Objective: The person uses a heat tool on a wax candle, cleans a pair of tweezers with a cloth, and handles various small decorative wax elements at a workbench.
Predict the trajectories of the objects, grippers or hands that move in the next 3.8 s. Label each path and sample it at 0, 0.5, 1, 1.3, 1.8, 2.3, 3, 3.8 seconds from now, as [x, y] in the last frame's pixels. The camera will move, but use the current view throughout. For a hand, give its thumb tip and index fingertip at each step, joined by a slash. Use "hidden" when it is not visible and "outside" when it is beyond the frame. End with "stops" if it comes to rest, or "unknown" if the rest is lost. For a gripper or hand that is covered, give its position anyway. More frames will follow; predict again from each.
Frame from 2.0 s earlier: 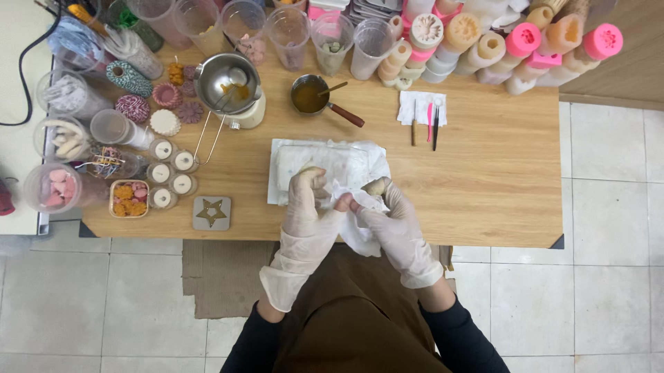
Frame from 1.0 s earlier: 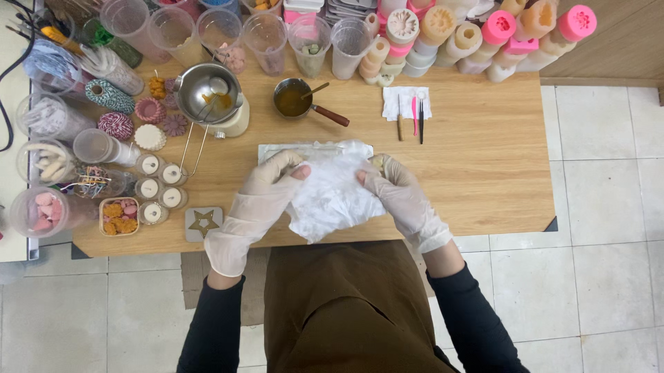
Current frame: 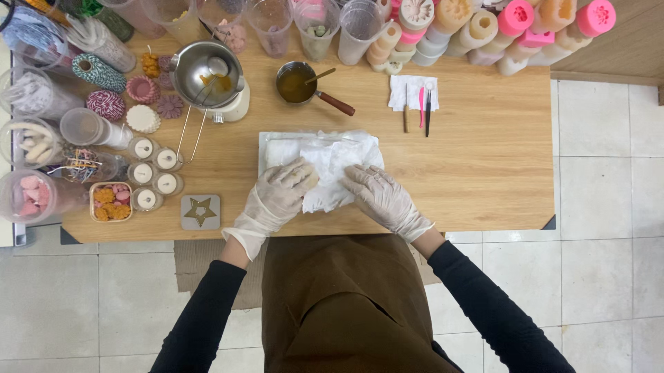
left hand: [301, 193]/[315, 177] [311, 188]/[309, 181] [313, 163]/[302, 140] [327, 179]/[331, 155] [321, 200]/[329, 172] [316, 193]/[320, 179] [313, 171]/[303, 175] [314, 189]/[314, 177]
right hand: [356, 199]/[344, 179] [354, 194]/[347, 182] [356, 169]/[364, 160] [353, 171]/[356, 153] [346, 196]/[343, 168] [348, 195]/[334, 174] [330, 153]/[341, 149] [330, 196]/[326, 159]

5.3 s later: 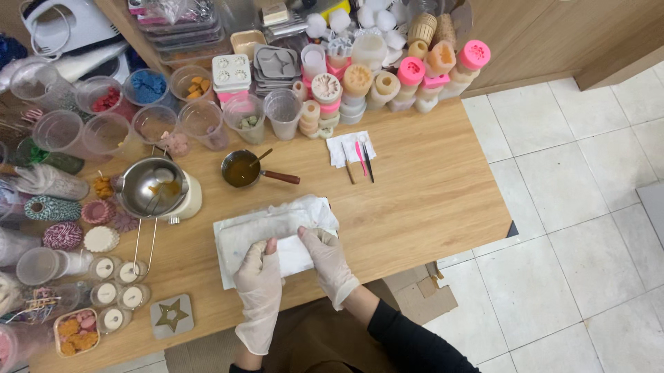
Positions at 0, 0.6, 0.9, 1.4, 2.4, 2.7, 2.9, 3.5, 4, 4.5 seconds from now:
white tissue wipe: [293, 255] [318, 155] stops
left hand: [274, 244]/[277, 243] [258, 253]/[243, 237] [252, 260]/[238, 245] [218, 288]/[207, 276] [180, 300]/[145, 299] [129, 316]/[102, 310] [86, 324]/[57, 318] [64, 306]/[35, 296] [103, 285]/[79, 273] [117, 258]/[93, 251]
right hand: [299, 232]/[294, 238] [326, 158]/[328, 159] [322, 157]/[322, 160] [329, 183]/[325, 179] [190, 261]/[186, 249] [207, 244]/[193, 233] [226, 224]/[200, 213] [203, 207]/[202, 206] [199, 229]/[205, 221] [217, 71]/[214, 58]

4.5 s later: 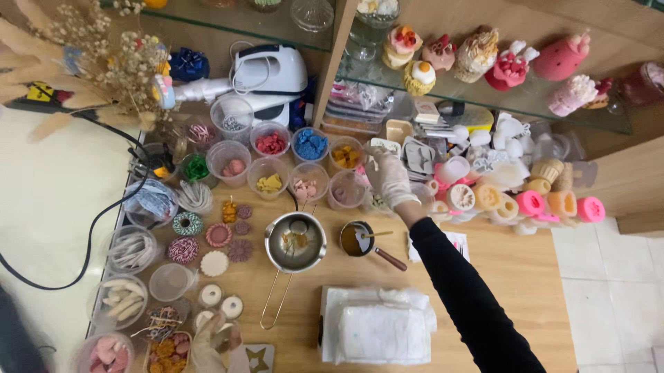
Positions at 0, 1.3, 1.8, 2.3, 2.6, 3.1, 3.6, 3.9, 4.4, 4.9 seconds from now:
orange wax chunk: hidden [349, 151] [305, 225] [298, 247] [295, 242] stops
left hand: [225, 315]/[205, 300] [246, 322]/[228, 305] [265, 328]/[248, 306] [242, 359]/[222, 337] [246, 369]/[225, 348] [261, 358]/[241, 339] [257, 326]/[234, 309] [220, 246]/[213, 239] [230, 206]/[230, 207] [241, 201]/[229, 194]
right hand: [366, 162]/[365, 148] [349, 148]/[348, 143] [315, 223]/[312, 213] [304, 252]/[298, 245] [306, 258]/[298, 250] [351, 250]/[349, 241] [365, 264]/[359, 255] [369, 271]/[362, 260] [392, 305]/[388, 293] [382, 312]/[379, 299]

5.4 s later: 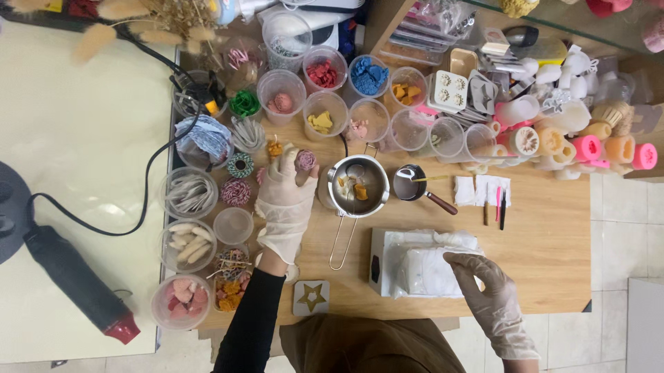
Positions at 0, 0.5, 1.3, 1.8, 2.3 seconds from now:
small purple wax flower: [305, 161] [427, 237] [598, 206] [572, 185] [566, 186]
left hand: [314, 167]/[294, 148] [425, 251]/[417, 219] [457, 263]/[450, 235] [424, 297]/[409, 269] [479, 296]/[485, 266]
right hand: [457, 270]/[453, 257] [434, 275]/[465, 226] [591, 205]/[599, 200] [565, 185]/[569, 182] [558, 201]/[578, 192]

